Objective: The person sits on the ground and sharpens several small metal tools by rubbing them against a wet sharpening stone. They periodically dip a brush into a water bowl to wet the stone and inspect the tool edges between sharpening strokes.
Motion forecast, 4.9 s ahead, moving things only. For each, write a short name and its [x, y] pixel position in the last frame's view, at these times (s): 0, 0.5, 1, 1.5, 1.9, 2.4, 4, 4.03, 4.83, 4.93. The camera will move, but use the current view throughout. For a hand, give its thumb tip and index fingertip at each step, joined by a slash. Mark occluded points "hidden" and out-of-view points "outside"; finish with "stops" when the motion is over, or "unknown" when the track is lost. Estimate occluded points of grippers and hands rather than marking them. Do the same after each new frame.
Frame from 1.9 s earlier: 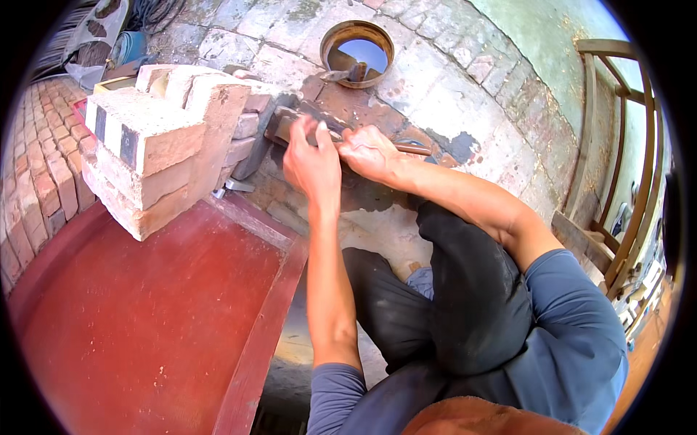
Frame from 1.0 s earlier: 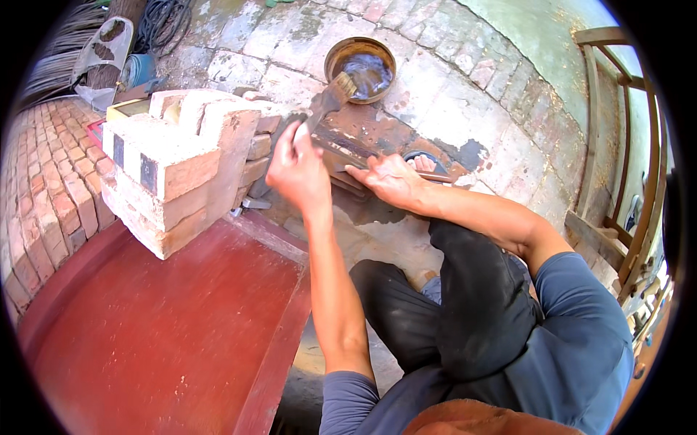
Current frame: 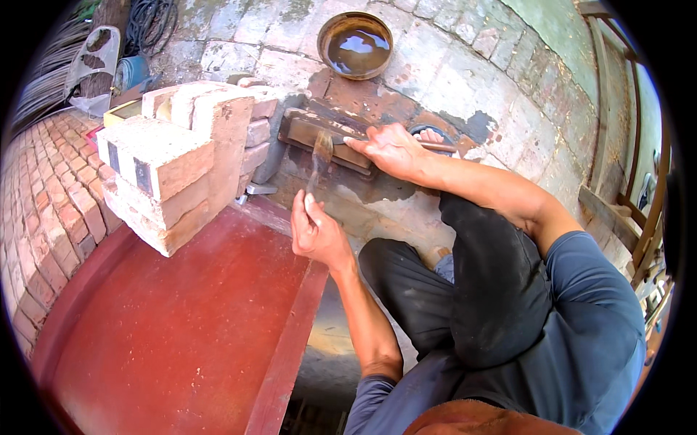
wooden-handled paintbrush: [319, 161] [294, 134] [337, 54] [337, 64] stops
slim wooden-handled carving chisel: [394, 144] [395, 139] [403, 141] [393, 135] [403, 138] [395, 129] [408, 141] [396, 136] [393, 136] [406, 146]
left hand: [300, 202]/[293, 198] [276, 182]/[272, 176] [319, 64]/[318, 65] [368, 173]/[330, 152] [397, 161]/[345, 139] [388, 152]/[334, 132] [398, 167]/[344, 143] [394, 163]/[339, 140] [388, 162]/[331, 142] [397, 173]/[341, 150]

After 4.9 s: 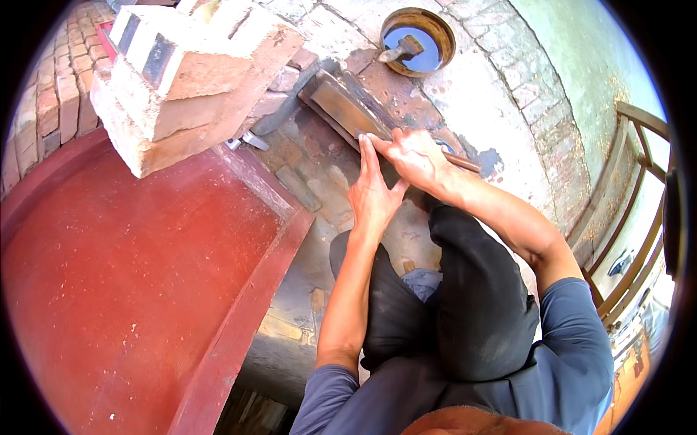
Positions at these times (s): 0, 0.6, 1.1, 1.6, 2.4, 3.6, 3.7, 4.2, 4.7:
slim wooden-handled carving chisel: [421, 151] [415, 140] [415, 142] [415, 140] [422, 151] [409, 126] [421, 147] [411, 126] [419, 142]
left hand: [401, 174]/[355, 131] [398, 162]/[353, 119] [397, 159]/[356, 117] [394, 162]/[352, 119] [393, 168]/[356, 124] [392, 157]/[347, 114] [397, 169]/[352, 124] [397, 157]/[347, 114] [403, 166]/[352, 120]
right hand: [382, 145]/[369, 132] [379, 135]/[367, 121] [382, 136]/[374, 123] [379, 138]/[370, 125] [384, 142]/[372, 128] [374, 131]/[364, 119] [381, 139]/[368, 125] [374, 132]/[367, 119] [378, 137]/[371, 123]

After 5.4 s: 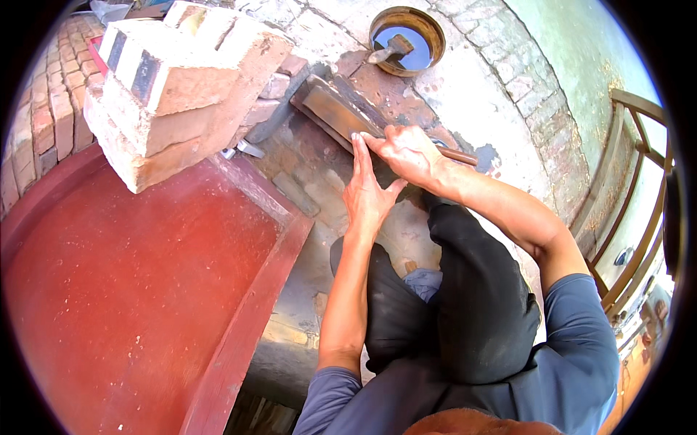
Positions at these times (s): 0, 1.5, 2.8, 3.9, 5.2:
slim wooden-handled carving chisel: [418, 147] [406, 125] [389, 202] [383, 204] [383, 206]
left hand: [400, 172]/[346, 127] [394, 153]/[340, 114] [391, 220]/[388, 210] [381, 213]/[378, 198] [382, 214]/[379, 201]
right hand: [377, 140]/[364, 128] [370, 128]/[358, 113] [394, 176]/[383, 165] [395, 186]/[386, 177] [393, 184]/[389, 176]

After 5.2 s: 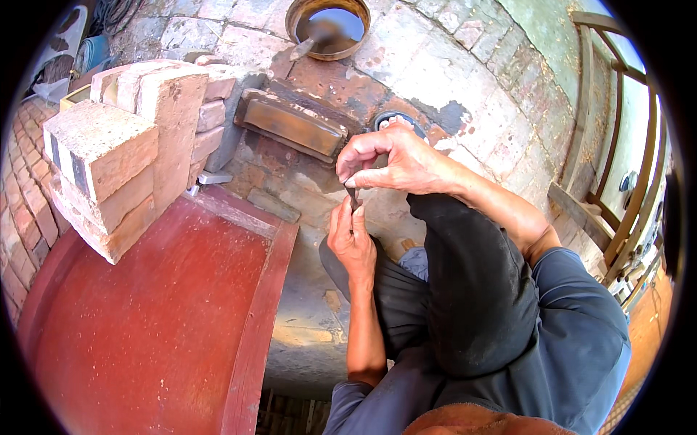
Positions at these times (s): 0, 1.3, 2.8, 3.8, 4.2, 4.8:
wooden-handled paintbrush: [311, 41] [311, 41] [311, 41] [311, 41] [310, 42] [293, 53]
slim wooden-handled carving chisel: [353, 202] [368, 120] [360, 108] [356, 116] [366, 129] [356, 127]
left hand: [358, 208]/[353, 196] [294, 155]/[292, 148] [332, 138]/[324, 131] [322, 145]/[308, 125] [291, 66]/[265, 70] [278, 73]/[281, 75]
right hand: [350, 181]/[344, 174] [350, 124]/[351, 121] [322, 122]/[310, 110] [318, 131]/[312, 119] [326, 141]/[320, 130] [324, 140]/[315, 133]

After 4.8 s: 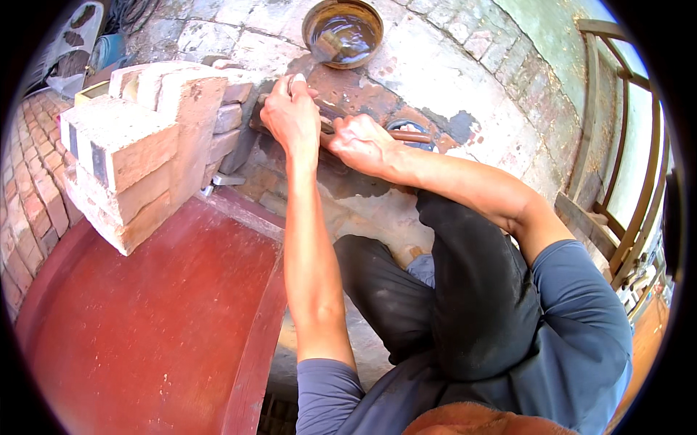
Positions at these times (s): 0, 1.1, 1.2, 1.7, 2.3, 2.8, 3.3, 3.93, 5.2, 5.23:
wooden-handled paintbrush: [313, 59] [298, 161] [284, 149] [326, 47] [322, 55] stops
slim wooden-handled carving chisel: [370, 134] [384, 143] [384, 135] [370, 133] [382, 132] [379, 130] [382, 129] [371, 118] [360, 100] [363, 101]
left hand: [298, 78]/[300, 80] [283, 204]/[277, 196] [272, 200]/[267, 192] [302, 59]/[310, 63] [354, 164]/[322, 133] [354, 159]/[316, 129] [356, 157]/[316, 129] [353, 167]/[326, 136] [360, 150]/[311, 127] [362, 153]/[314, 129]
right hand: [340, 145]/[331, 138] [344, 145]/[336, 134] [343, 140]/[338, 131] [332, 144]/[325, 134] [341, 144]/[323, 132] [343, 139]/[333, 126] [344, 139]/[333, 125] [343, 124]/[353, 125] [343, 122]/[316, 119] [346, 124]/[318, 120]

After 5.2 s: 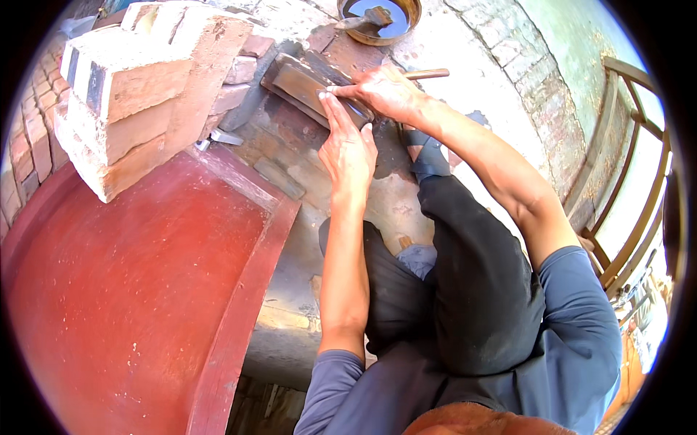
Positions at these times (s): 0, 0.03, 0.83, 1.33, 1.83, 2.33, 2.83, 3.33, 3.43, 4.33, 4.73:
slim wooden-handled carving chisel: [384, 83] [387, 84] [403, 97] [387, 86] [397, 98] [393, 93] [392, 96] [400, 102] [385, 83] [374, 99] [377, 120]
left hand: [374, 132]/[329, 99] [375, 135]/[331, 101] [379, 144]/[335, 106] [376, 132]/[329, 98] [380, 141]/[334, 106] [379, 135]/[331, 103] [377, 137]/[330, 103] [383, 141]/[335, 106] [376, 128]/[326, 96] [365, 135]/[329, 104] [362, 147]/[342, 106]
right hand: [362, 101]/[335, 92] [365, 103]/[337, 94] [370, 106]/[344, 99] [367, 103]/[338, 91] [370, 105]/[343, 97] [366, 107]/[342, 96] [366, 107]/[341, 98] [372, 112]/[344, 102] [360, 103]/[337, 94] [363, 98]/[347, 86] [361, 109]/[359, 119]

